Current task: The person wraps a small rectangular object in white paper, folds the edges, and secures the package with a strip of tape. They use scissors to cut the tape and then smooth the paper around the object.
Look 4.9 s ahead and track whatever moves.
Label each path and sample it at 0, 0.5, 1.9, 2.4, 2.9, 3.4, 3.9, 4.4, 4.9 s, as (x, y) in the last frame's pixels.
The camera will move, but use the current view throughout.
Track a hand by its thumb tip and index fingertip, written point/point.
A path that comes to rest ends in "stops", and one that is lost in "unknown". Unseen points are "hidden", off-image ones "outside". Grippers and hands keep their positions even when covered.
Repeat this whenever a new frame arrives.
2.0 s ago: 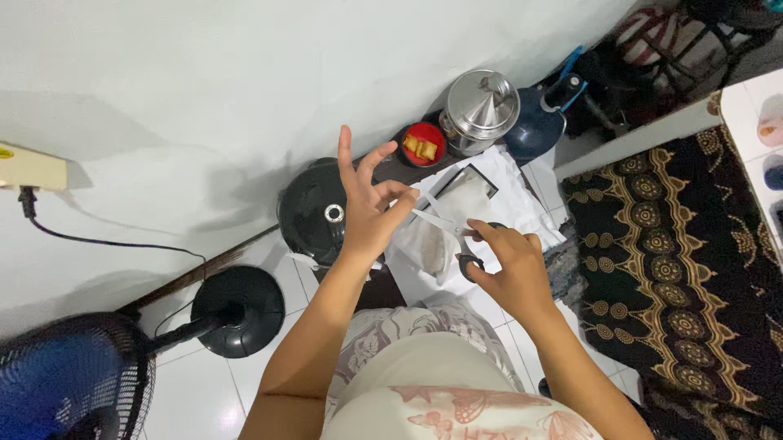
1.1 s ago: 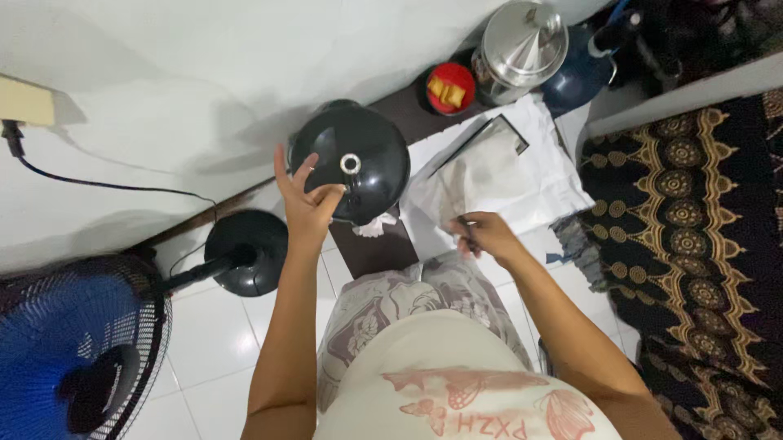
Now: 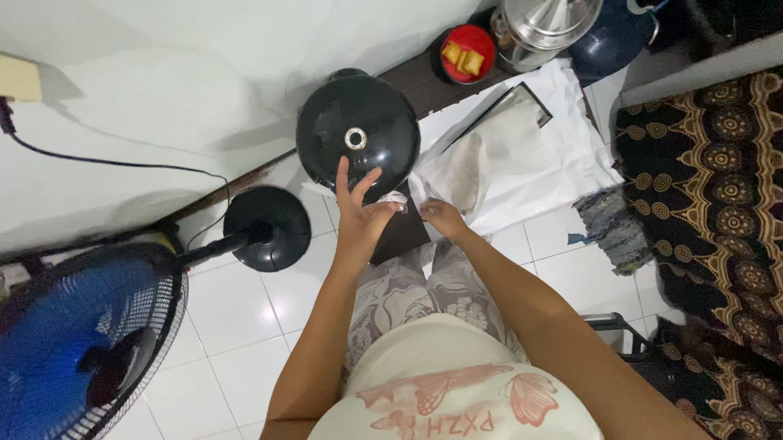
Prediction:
strip of clear tape: (403, 207) (465, 197) hidden hidden hidden hidden hidden hidden hidden
white paper-wrapped package: (480, 156) (480, 156) (480, 156) (480, 156) (552, 134) (721, 243) outside outside outside
left hand: (388, 209)/(343, 162) (440, 191)/(408, 126) (476, 155)/(448, 125) (408, 215)/(368, 183) (445, 209)/(428, 183) (605, 243)/(601, 209) (724, 391)/(740, 384) (781, 420)/(768, 403) outside
right hand: (418, 210)/(416, 205) (471, 206)/(481, 195) (516, 169)/(510, 167) (513, 164)/(498, 169) (599, 192)/(549, 167) outside/(737, 348) outside outside outside

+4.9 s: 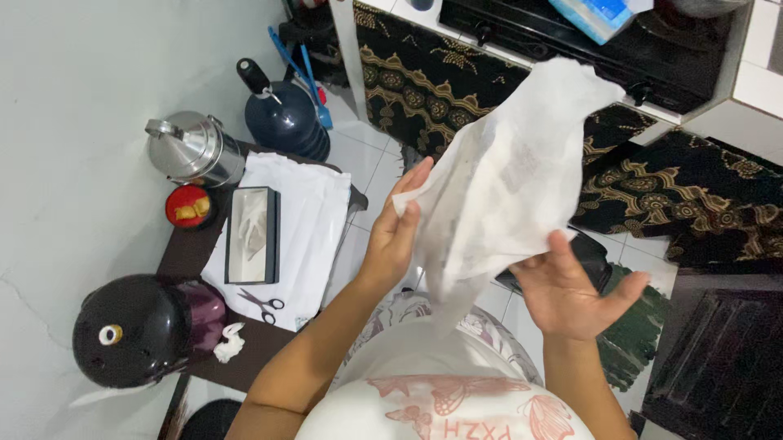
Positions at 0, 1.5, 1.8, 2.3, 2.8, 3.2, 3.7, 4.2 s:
white paper-wrapped package: (495, 196) (469, 339) (466, 338) (464, 342) (469, 303) (442, 265) (452, 186) (453, 188)
left hand: (414, 202)/(428, 170) (450, 343)/(470, 317) (449, 341)/(468, 316) (440, 337)/(463, 306) (423, 317)/(441, 279) (382, 280)/(355, 214) (407, 266)/(318, 199) (403, 261)/(322, 195)
right hand: (648, 281)/(553, 244) (465, 312)/(467, 298) (465, 320)/(463, 307) (461, 329)/(456, 319) (474, 347)/(458, 328) (489, 348)/(484, 346) (461, 303)/(451, 246) (439, 308)/(438, 255)

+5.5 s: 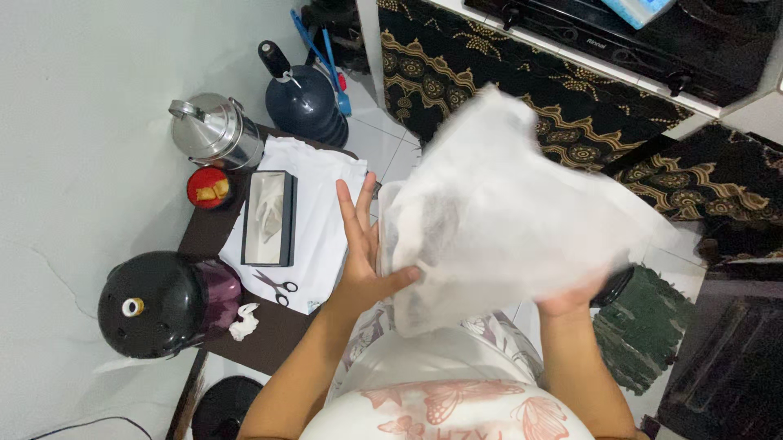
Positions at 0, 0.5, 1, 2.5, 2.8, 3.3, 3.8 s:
white paper-wrapped package: (489, 226) (507, 256) (496, 209) (448, 221) (444, 222) (456, 222) (460, 219)
left hand: (420, 274)/(336, 183) (424, 276)/(401, 183) (411, 252)/(380, 179) (410, 226)/(353, 196) (413, 234)/(355, 193) (420, 239)/(366, 191) (430, 240)/(374, 189)
right hand: (568, 217)/(538, 193) (628, 224)/(606, 199) (610, 213)/(602, 184) (502, 213)/(468, 200) (510, 196)/(476, 183) (528, 190)/(497, 177) (531, 200)/(500, 179)

